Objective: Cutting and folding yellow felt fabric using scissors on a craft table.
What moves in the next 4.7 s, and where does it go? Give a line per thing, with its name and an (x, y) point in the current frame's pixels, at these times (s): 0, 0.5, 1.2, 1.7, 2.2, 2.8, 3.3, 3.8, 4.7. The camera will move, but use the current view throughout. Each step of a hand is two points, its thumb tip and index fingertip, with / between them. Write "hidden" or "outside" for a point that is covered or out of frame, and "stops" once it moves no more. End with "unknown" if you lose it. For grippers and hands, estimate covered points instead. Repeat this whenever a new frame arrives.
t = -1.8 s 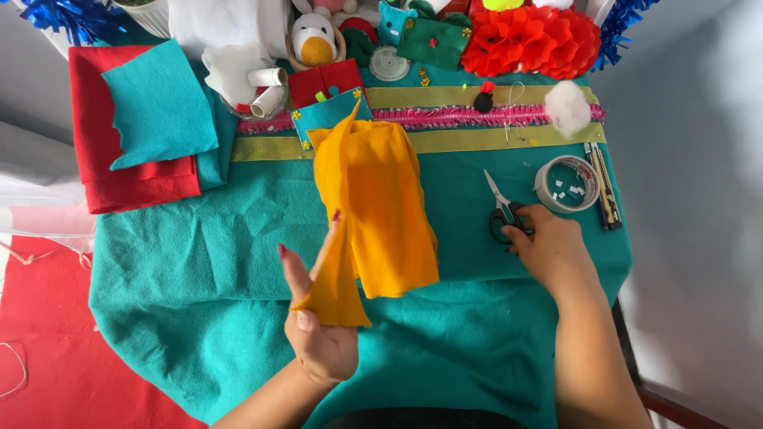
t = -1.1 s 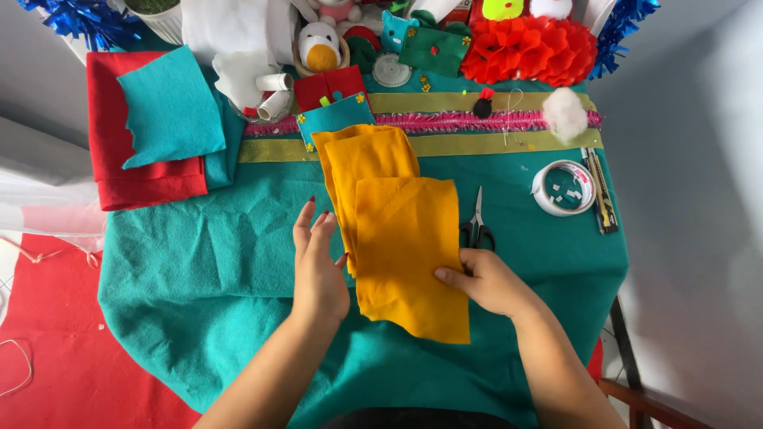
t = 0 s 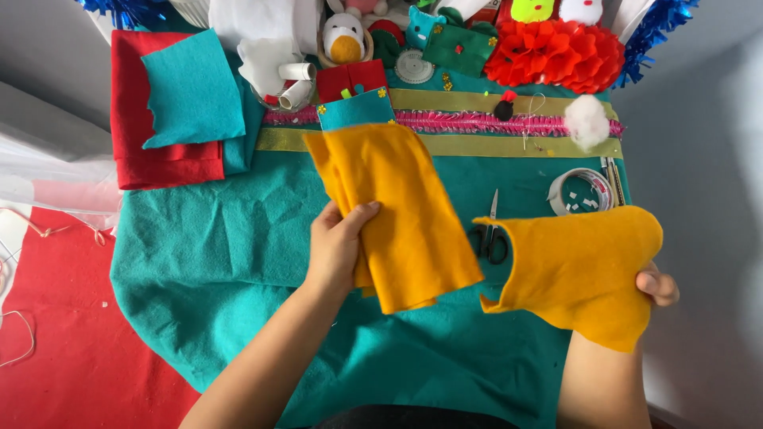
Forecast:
black-handled scissors: (491, 226) (491, 226) (491, 226) (491, 226) (486, 236) (516, 230) stops
small yellow felt rectangle: (578, 268) (567, 283) (444, 256) (415, 217) (403, 225) stops
large folded yellow felt: (399, 217) (183, 93) (179, 124) stops
left hand: (375, 201)/(368, 195) (215, 109)/(142, 31) (395, 252)/(400, 201) (360, 233)/(356, 183) (405, 231)/(420, 210) (464, 268)/(460, 195) (370, 225)/(362, 190) (350, 219)/(343, 201) (352, 225)/(339, 193)
right hand: (504, 262)/(497, 253) (527, 301)/(509, 279) (484, 204)/(463, 188) (478, 208)/(491, 171) (484, 242)/(510, 238) (514, 245)/(536, 242) (486, 225)/(506, 231) (460, 222)/(471, 212) (451, 218)/(453, 219)

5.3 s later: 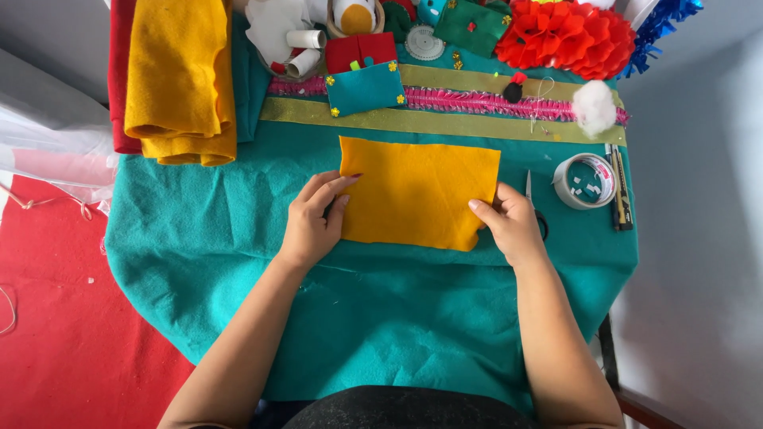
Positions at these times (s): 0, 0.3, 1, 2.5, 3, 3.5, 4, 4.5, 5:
small yellow felt rectangle: (416, 193) (429, 168) (429, 203) (432, 203) (430, 205) (449, 173) (443, 172) stops
left hand: (347, 193)/(356, 176) (346, 181)/(362, 175) (376, 226)/(378, 217) (393, 199)/(387, 184) (421, 219)/(404, 212) (426, 209)/(445, 174) (434, 216)/(448, 174) (434, 219)/(439, 196) (430, 222)/(438, 199)
right hand: (468, 202)/(469, 195) (494, 185)/(494, 175) (495, 213)/(491, 212) (447, 237)/(439, 237) (444, 209)/(447, 226) (463, 203)/(457, 203) (455, 221)/(450, 215) (454, 219)/(453, 228) (451, 225)/(453, 218)

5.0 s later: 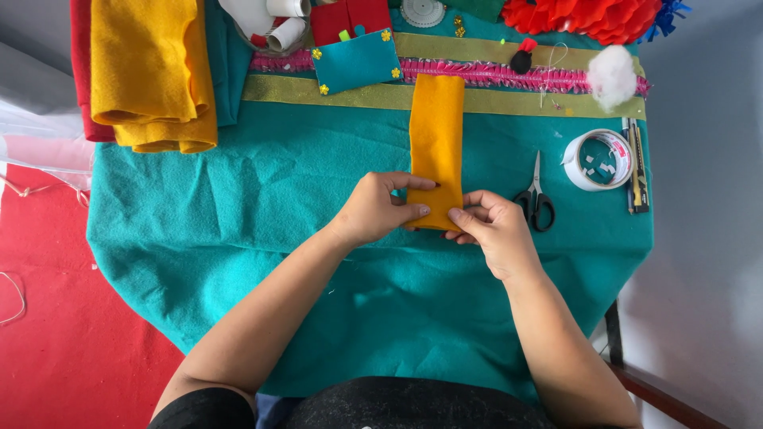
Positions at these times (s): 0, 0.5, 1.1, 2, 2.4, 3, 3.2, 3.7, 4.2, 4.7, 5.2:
black-handled scissors: (535, 189) (535, 189) (522, 187) (421, 243) (403, 259) (401, 246) (402, 248) (401, 251) (402, 254) (412, 244) (415, 252)
small yellow felt rectangle: (436, 153) (436, 152) (411, 146) (406, 177) (404, 185) (404, 183) (403, 183) (404, 188) (403, 188) (399, 186) (394, 191)
left hand: (426, 211)/(435, 185) (399, 199)/(416, 175) (370, 189)/(367, 168) (381, 227)/(382, 204) (383, 233)/(371, 207) (388, 227)/(372, 202) (389, 227)/(372, 203) (386, 228)/(360, 190) (386, 231)/(355, 189) (370, 223)/(353, 189) (363, 233)/(346, 194)
right hand: (449, 212)/(451, 205) (478, 205)/(482, 208) (517, 212)/(533, 206) (416, 257)/(429, 274) (402, 269)/(420, 291) (401, 261)/(417, 277) (400, 264)/(415, 279) (396, 265)/(414, 282) (397, 267)/(416, 283) (409, 244)/(419, 273) (419, 253)/(428, 283)

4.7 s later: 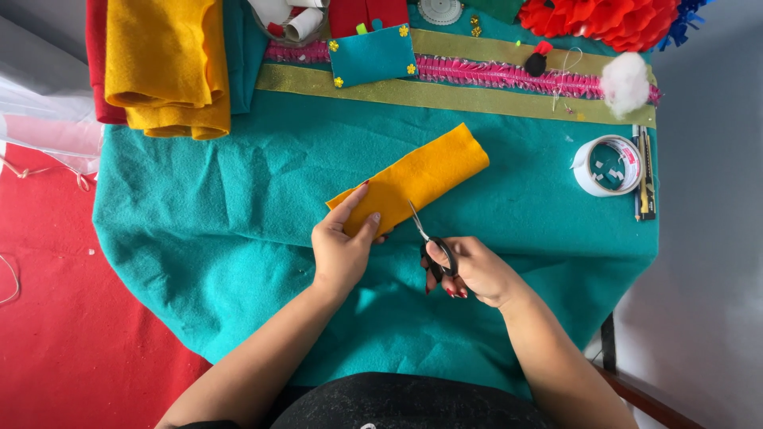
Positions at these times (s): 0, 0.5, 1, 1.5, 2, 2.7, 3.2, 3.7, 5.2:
black-handled scissors: (427, 240) (431, 247) (417, 246) (495, 210) (467, 184) (539, 184) (503, 183) (435, 252) (476, 218)
small yellow felt rectangle: (411, 182) (407, 187) (410, 187) (413, 175) (421, 196) (463, 186) (438, 183) (438, 181) (421, 212)
left hand: (380, 218)/(365, 183) (374, 227)/(358, 187) (381, 231)/(359, 187) (392, 212)/(369, 165) (404, 239)/(382, 191) (409, 219)/(420, 218) (395, 216)/(385, 180) (395, 208)/(370, 164) (406, 188)/(390, 140)
right hand: (420, 240)/(428, 270) (429, 250)/(437, 280) (409, 257)/(425, 279) (489, 253)/(455, 207) (452, 212)/(434, 179) (506, 186)/(547, 170) (474, 203)/(489, 191) (425, 261)/(442, 288) (440, 243)/(473, 208)

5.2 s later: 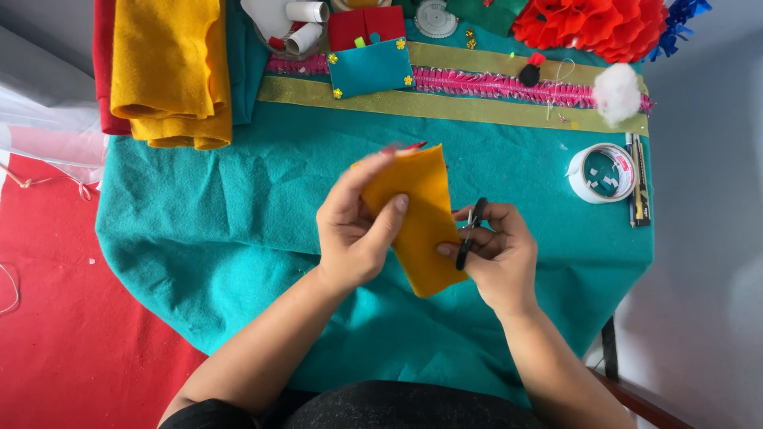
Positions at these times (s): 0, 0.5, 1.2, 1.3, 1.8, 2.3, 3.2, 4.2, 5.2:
black-handled scissors: (472, 226) (483, 225) (572, 263) (555, 266) (536, 230) (544, 235) (582, 243) (432, 270) (414, 249)
small yellow felt rectangle: (417, 220) (432, 228) (435, 204) (431, 204) (439, 239) (435, 236) (445, 201) (445, 194) (437, 200)
left hand: (402, 198)/(386, 152) (441, 225)/(446, 210) (449, 251)/(452, 253) (451, 250)/(454, 254) (465, 256)/(471, 261) (397, 262)/(394, 184) (384, 188)/(353, 134) (398, 219)/(385, 172) (400, 229)/(378, 181)
right hand: (437, 251)/(469, 216) (455, 258)/(486, 212) (535, 315)/(534, 256) (520, 311)/(523, 254) (479, 254)/(489, 242) (477, 257)/(505, 225) (545, 246)/(573, 234) (426, 275)/(439, 307) (402, 254)/(420, 287)

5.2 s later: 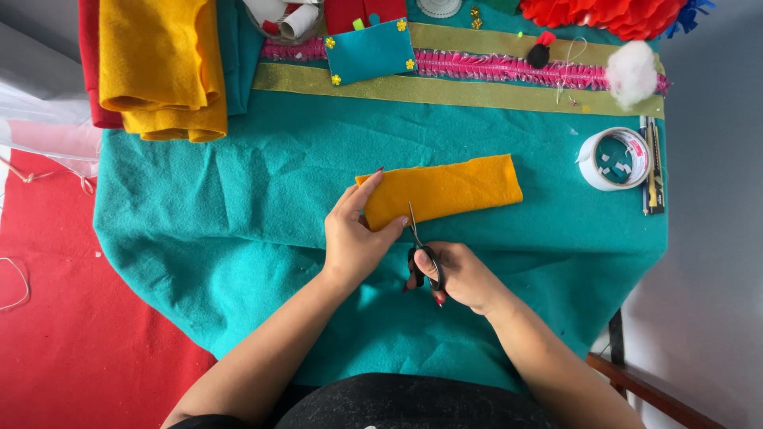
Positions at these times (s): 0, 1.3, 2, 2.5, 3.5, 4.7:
left hand: (403, 221)/(380, 171) (402, 222)/(387, 177) (402, 224)/(392, 181) (402, 224)/(391, 183) (403, 221)/(392, 179) (393, 229)/(385, 176)
right hand: (406, 248)/(424, 281) (409, 249)/(397, 268) (408, 254)/(396, 261) (407, 255)/(395, 262) (407, 253)/(396, 261) (407, 243)/(416, 281)

